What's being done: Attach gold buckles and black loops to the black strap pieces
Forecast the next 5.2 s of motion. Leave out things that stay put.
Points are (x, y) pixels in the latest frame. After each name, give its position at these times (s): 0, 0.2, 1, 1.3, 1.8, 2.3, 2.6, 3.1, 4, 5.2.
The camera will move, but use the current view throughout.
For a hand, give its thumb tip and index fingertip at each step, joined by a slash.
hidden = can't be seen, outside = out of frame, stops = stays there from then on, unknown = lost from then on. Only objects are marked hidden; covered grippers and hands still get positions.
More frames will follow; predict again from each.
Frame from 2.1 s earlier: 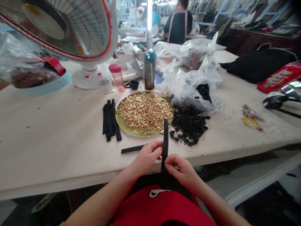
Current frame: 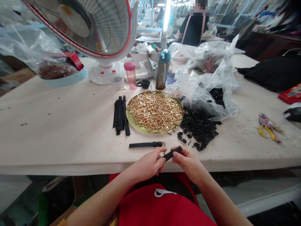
black strap piece: (169, 155) (169, 149) (154, 132) (157, 141) (160, 147) (161, 156) (167, 154) (168, 160) (171, 155) (175, 159)
gold buckle: hidden hidden (162, 134) (164, 147) (172, 146) (166, 153) (163, 157) (164, 163) (167, 158) hidden
left hand: (167, 158)/(170, 152) (163, 151)/(164, 143) (159, 137)/(157, 138) (161, 147)/(161, 146) (158, 152)/(160, 155) (162, 159)/(164, 159) (164, 160)/(162, 163) (167, 165)/(164, 170) (170, 158)/(166, 166) (174, 165)/(165, 168)
right hand: (172, 154)/(170, 150) (166, 153)/(163, 149) (161, 133)/(164, 135) (161, 153)/(160, 142) (174, 148)/(172, 142) (168, 153)/(166, 149) (168, 154)/(168, 161) (168, 161)/(167, 165) (171, 159)/(170, 162) (172, 161)/(174, 164)

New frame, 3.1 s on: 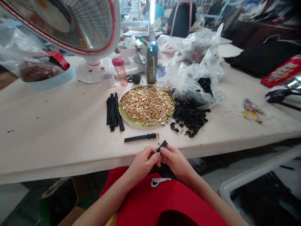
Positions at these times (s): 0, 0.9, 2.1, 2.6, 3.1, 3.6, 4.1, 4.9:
black strap piece: (161, 148) (164, 144) (167, 147) (156, 142) (158, 139) (159, 141) (160, 142) (159, 146)
small black loop: hidden hidden hidden hidden (180, 116) (165, 136) (165, 137) (164, 142)
left hand: (160, 153)/(158, 158) (162, 146)/(159, 154) (166, 152)/(159, 156) (160, 144)/(159, 148) (161, 140)/(161, 144) (161, 141)/(162, 144) (163, 141)/(164, 146) (162, 147)/(163, 152)
right hand: (160, 149)/(161, 154) (164, 147)/(163, 150) (165, 149)/(167, 152) (176, 133)/(174, 133) (180, 118)/(181, 117) (166, 137)/(167, 137) (168, 137)/(167, 137) (166, 143)/(167, 143)

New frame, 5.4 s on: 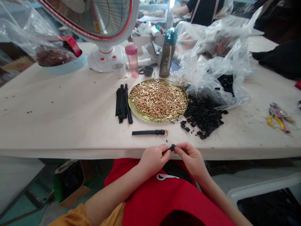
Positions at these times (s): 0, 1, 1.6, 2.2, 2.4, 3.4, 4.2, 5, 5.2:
black strap piece: (168, 149) (170, 149) (168, 157) (166, 152) (166, 153) (169, 159) (170, 166) (157, 133) (150, 128)
gold buckle: hidden (166, 149) (174, 153) (175, 149) (177, 151) hidden hidden hidden hidden
left hand: (169, 151)/(169, 156) (166, 152)/(166, 147) (169, 157)/(165, 155) (165, 156)/(167, 151) (164, 155)/(165, 152) (168, 161)/(168, 159) (169, 172)/(167, 178) (161, 137)/(158, 137) (147, 123)/(145, 124)
right hand: (175, 148)/(176, 149) (176, 148)/(172, 147) (173, 159)/(173, 159) (168, 150)/(170, 149) (168, 151)/(171, 150) (170, 155)/(171, 156) (174, 166)/(171, 160) (165, 133)/(163, 132) (161, 126)/(160, 125)

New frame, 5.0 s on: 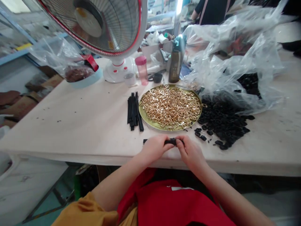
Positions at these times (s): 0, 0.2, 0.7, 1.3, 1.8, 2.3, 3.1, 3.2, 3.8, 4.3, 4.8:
black strap piece: (169, 142) (162, 137) (160, 134) stops
black strap piece: hidden hidden (131, 111) (180, 161) (188, 142) (193, 146) (190, 154) (187, 153) (168, 130) (167, 132) (165, 131)
small black loop: hidden hidden hidden hidden (202, 134) (201, 141) hidden hidden hidden hidden hidden
left hand: (174, 147)/(171, 146) (158, 131)/(156, 132) (133, 121)/(132, 120) (192, 176)/(191, 166) (186, 147)/(186, 151) (192, 149)/(192, 156) (184, 163)/(187, 149) (183, 158)/(185, 147) (168, 134)/(169, 137) stops
right hand: (178, 142)/(176, 141) (173, 134)/(172, 133) (181, 135)/(178, 132) (185, 162)/(173, 164) (206, 136)/(206, 136) (205, 140)/(205, 144) (188, 157)/(186, 157) (184, 156)/(182, 158) (180, 123)/(182, 124) (183, 123)/(183, 125) (177, 123)/(178, 124)

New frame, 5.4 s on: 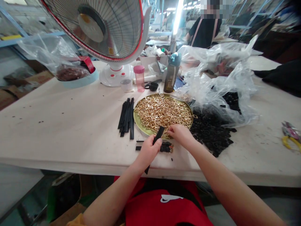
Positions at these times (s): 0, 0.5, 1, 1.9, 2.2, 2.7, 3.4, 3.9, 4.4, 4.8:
black strap piece: (157, 137) (158, 151) (167, 148) (178, 161) (178, 162) (182, 169) (181, 170) (185, 170) (177, 156) (177, 153)
gold buckle: (167, 132) (170, 141) (175, 153) (175, 161) (174, 164) (174, 168) (176, 168) (177, 168) hidden hidden
small black loop: hidden hidden hidden hidden hidden hidden hidden hidden (189, 139) (186, 145)
left hand: (161, 139)/(162, 141) (165, 141)/(163, 147) (168, 154)/(168, 159) (175, 168)/(175, 171) (175, 167)/(173, 172) (178, 175)/(173, 179) (179, 176)/(172, 179) (180, 173)/(173, 177) (178, 159)/(177, 161) (178, 156)/(176, 158)
right hand: (169, 131)/(171, 134) (169, 138)/(172, 144) (178, 156)/(175, 147) (177, 158)/(178, 160) (180, 160)/(177, 165) (180, 171)/(179, 173) (181, 172)/(181, 179) (183, 172)/(182, 177) (191, 142)/(192, 145) (185, 148)/(188, 150)

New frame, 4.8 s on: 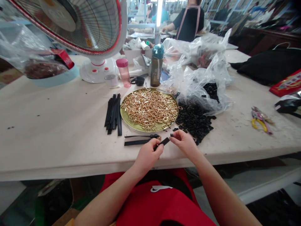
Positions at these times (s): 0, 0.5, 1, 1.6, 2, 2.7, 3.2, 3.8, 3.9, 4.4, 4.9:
black strap piece: (162, 143) (164, 156) (164, 155) (163, 161) (160, 166) (166, 179) (164, 169) (166, 178) (165, 175) (149, 137) (140, 131)
gold buckle: hidden hidden (159, 154) (169, 157) (175, 159) hidden hidden hidden hidden hidden hidden
small black loop: (172, 136) (169, 155) (163, 156) (166, 161) (165, 163) hidden hidden hidden hidden hidden hidden
left hand: (163, 146)/(162, 148) (164, 159)/(165, 164) (160, 158)/(159, 155) (164, 163)/(162, 163) (161, 174)/(164, 166) (162, 179)/(168, 176) (161, 172)/(163, 169) (163, 180)/(161, 187) (161, 180)/(159, 187) (148, 139)/(145, 137) (115, 124)/(114, 121)
right hand: (170, 138)/(173, 139) (170, 153)/(170, 152) (169, 153)/(165, 155) (168, 159)/(167, 162) (167, 159)/(170, 156) (167, 176)/(165, 177) (167, 167)/(166, 169) (168, 175)/(165, 174) (169, 173)/(164, 169) (154, 137)/(155, 131) (158, 144)/(158, 135)

